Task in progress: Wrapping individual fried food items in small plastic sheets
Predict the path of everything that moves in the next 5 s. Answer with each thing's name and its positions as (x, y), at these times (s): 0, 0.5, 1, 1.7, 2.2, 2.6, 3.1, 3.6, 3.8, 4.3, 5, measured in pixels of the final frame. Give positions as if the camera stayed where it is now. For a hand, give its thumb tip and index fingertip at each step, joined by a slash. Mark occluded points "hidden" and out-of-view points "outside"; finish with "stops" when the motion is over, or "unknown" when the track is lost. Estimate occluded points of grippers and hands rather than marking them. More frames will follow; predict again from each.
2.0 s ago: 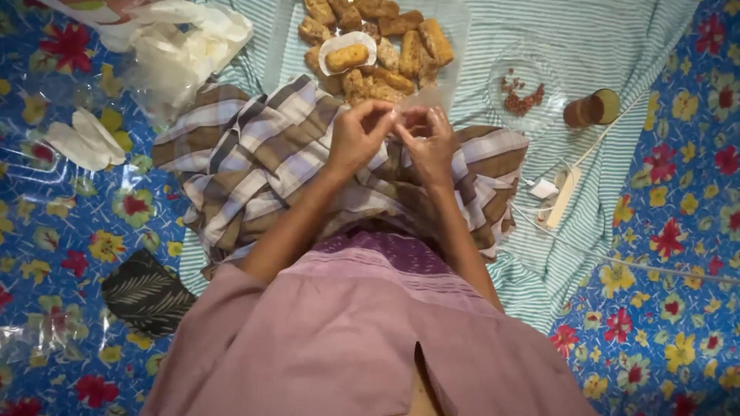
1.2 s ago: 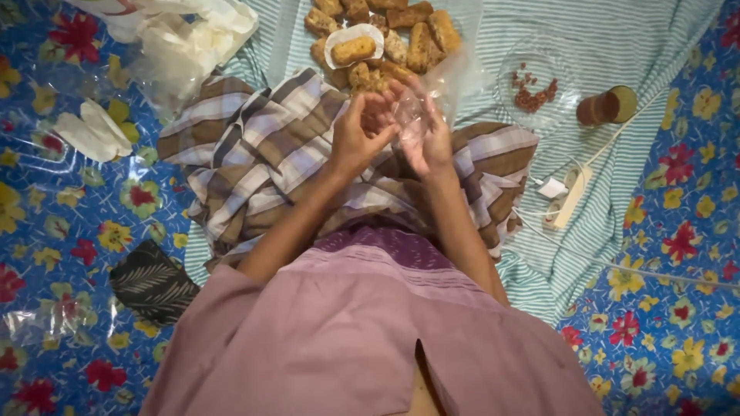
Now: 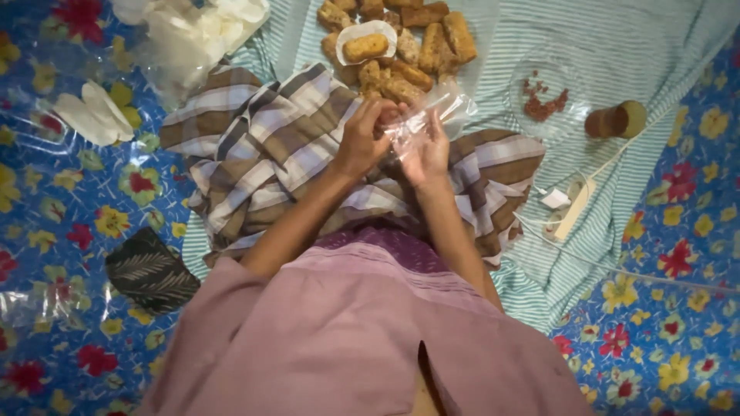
small clear plastic wrapper: (430, 118) (436, 115) (456, 119) (461, 118) (470, 105) (471, 95) (477, 96) (484, 93) (484, 92) (472, 91) (472, 70)
golden fried snack in white paper liner: (365, 45) (365, 45) (371, 43) (379, 43) (371, 59) (392, 130) (406, 136) (425, 121) (436, 112) (427, 112) (448, 85)
left hand: (397, 130)/(398, 107) (401, 130)/(403, 106) (372, 67)/(354, 17) (359, 51)/(368, 30) (373, 76)/(371, 64) (377, 148)/(391, 118) (393, 157)/(402, 128) (426, 138)/(425, 110) (431, 132)/(431, 109) (414, 135)/(413, 120) (419, 123)/(407, 86)
right hand: (435, 106)/(412, 96) (442, 95)/(429, 90) (469, 107)/(460, 101) (471, 106)/(462, 103) (485, 92)/(472, 85) (487, 86)/(470, 74) (475, 89)/(458, 73) (476, 90)/(456, 71) (466, 87)/(456, 69) (452, 86)/(443, 67) (439, 89)/(429, 70)

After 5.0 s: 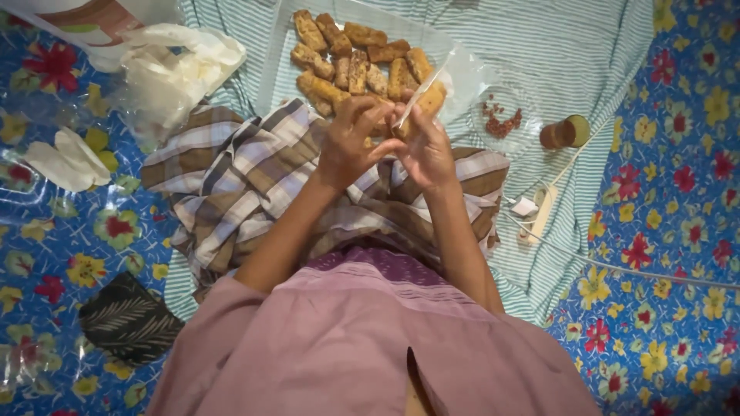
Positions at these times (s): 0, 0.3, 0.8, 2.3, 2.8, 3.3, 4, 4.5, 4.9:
small clear plastic wrapper: (444, 90) (441, 87) (428, 79) (442, 90) (440, 92) (435, 100) (401, 176) (385, 153) (381, 149)
golden fried snack in white paper liner: (424, 104) (422, 102) (412, 91) (444, 85) (443, 88) (441, 90) (390, 167) (371, 149) (372, 149)
left hand: (403, 138)/(390, 106) (397, 131)/(397, 111) (395, 132)/(394, 122) (405, 110)/(393, 125) (404, 109)/(394, 127) (405, 137)/(400, 143) (389, 146)/(390, 141) (361, 128)/(360, 128) (364, 131)/(360, 131)
right hand: (416, 108)/(405, 93) (406, 114)/(397, 99) (432, 99)/(395, 72) (414, 99)/(414, 75) (410, 107)/(415, 84) (414, 109)/(415, 90) (394, 195)/(386, 183) (423, 156)/(414, 121) (393, 140)/(399, 139)

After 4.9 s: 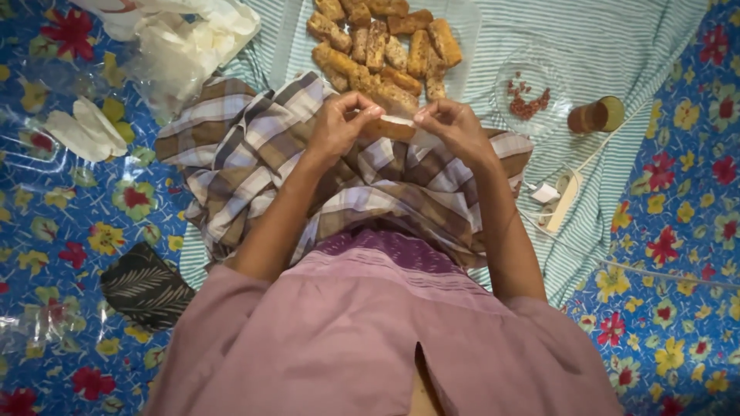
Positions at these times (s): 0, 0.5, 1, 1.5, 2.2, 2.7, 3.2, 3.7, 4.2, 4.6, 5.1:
small clear plastic wrapper: (399, 128) (401, 135) (399, 138) (403, 143) (393, 139) (403, 140) (432, 103) (434, 107) (434, 110) (443, 106) (443, 108)
golden fried snack in white paper liner: (390, 128) (393, 134) (391, 138) (394, 140) (380, 130) (402, 124) (452, 89) (455, 97) stops
left hand: (382, 108)/(377, 108) (375, 114)/(365, 118) (362, 121)/(365, 113) (392, 159)/(398, 127) (380, 133)/(376, 120) (404, 102)/(388, 95) (390, 126)/(382, 117) (408, 133)/(404, 121) (388, 125)/(387, 118) (414, 123)/(413, 119) (427, 146)/(415, 131)
right hand: (412, 119)/(418, 118) (413, 122)/(432, 135) (410, 127)/(432, 136) (417, 134)/(429, 136) (421, 116)/(422, 106) (411, 97)/(376, 85) (488, 82)/(447, 69) (486, 89)/(458, 75) (437, 112)/(454, 77) (436, 113)/(455, 83) (435, 106)/(454, 85)

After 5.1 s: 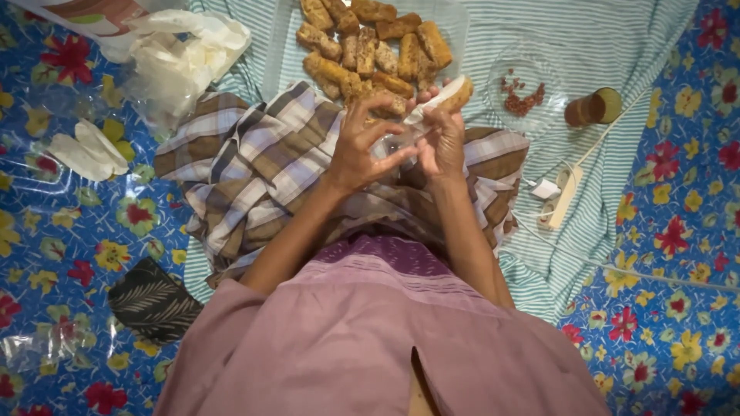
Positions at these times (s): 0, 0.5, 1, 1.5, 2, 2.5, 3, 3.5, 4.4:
small clear plastic wrapper: (430, 110) (422, 111) (403, 124) (399, 127) (396, 129) (397, 121) (378, 98) outside outside
golden fried snack in white paper liner: (445, 101) (425, 109) (403, 124) (399, 127) (396, 129) (397, 121) (378, 98) outside outside
left hand: (415, 149)/(402, 134) (399, 145)/(397, 142) (393, 137)/(391, 142) (393, 142)/(393, 133) (388, 139)/(386, 127) (396, 149)/(384, 119) (378, 109)/(366, 90) outside outside
right hand: (423, 108)/(440, 85) (449, 94)/(424, 85) (420, 110)/(397, 114) (409, 115)/(385, 117) (395, 130)/(390, 121) (390, 136)/(402, 112) (441, 136)/(450, 120) (442, 138)/(449, 127) (435, 136)/(441, 126)

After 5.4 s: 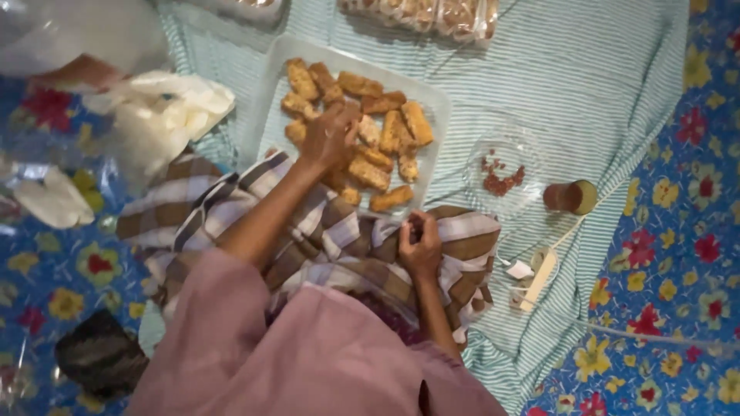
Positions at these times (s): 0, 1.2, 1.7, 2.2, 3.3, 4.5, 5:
white oval paper liner: hidden hidden (167, 101) (361, 185) (397, 231) (421, 230) (428, 234)
golden fried snack: (416, 122) (416, 122) (416, 122) (416, 122) (416, 122) (416, 122) (429, 132)
left hand: (356, 122)/(357, 119) (171, 93)/(165, 91) (170, 87)/(158, 105) (358, 204)/(358, 195) (376, 240)/(369, 209) (399, 123)/(402, 124) (408, 130)/(428, 114)
right hand: (406, 222)/(412, 214) (416, 227)/(419, 219) (413, 227)/(418, 218) (387, 219)/(380, 201) (416, 218)/(406, 198) (432, 224)/(425, 209) (439, 228)/(435, 213)

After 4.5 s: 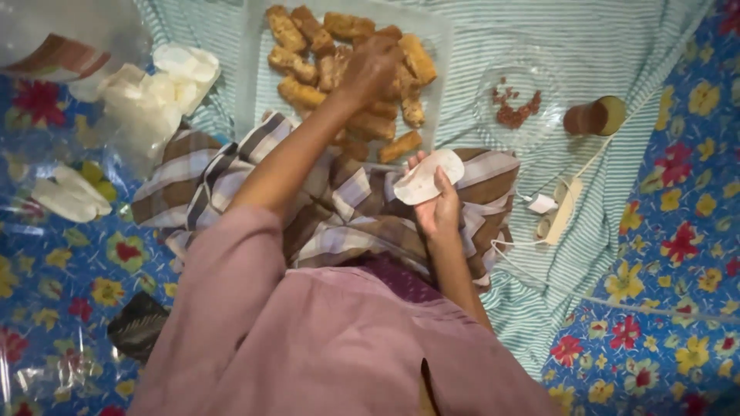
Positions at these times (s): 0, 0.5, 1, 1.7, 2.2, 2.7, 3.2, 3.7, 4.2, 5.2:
white oval paper liner: (428, 177) (436, 180) (432, 181) (422, 166) (416, 169) (415, 186) (404, 187) (404, 184) (401, 182) (397, 179)
golden fried snack: (417, 59) (423, 69) (420, 71) (387, 108) (406, 178) (406, 187) (401, 184) (402, 183) (396, 183) (387, 185)
left hand: (388, 64)/(392, 64) (401, 71)/(420, 48) (425, 74)/(416, 57) (376, 126)/(370, 111) (398, 205)/(402, 182) (399, 209)/(398, 182) (374, 190)/(365, 171) (385, 196)/(381, 187) (382, 195)/(385, 182) (382, 210)/(378, 183)
right hand: (438, 169)/(429, 154) (447, 171)/(441, 156) (444, 171)/(434, 160) (438, 156)/(421, 143) (456, 168)/(407, 144) (443, 177)/(405, 163) (441, 175)/(403, 155) (436, 166)/(402, 154) (427, 165)/(388, 159) (406, 172)/(382, 166)

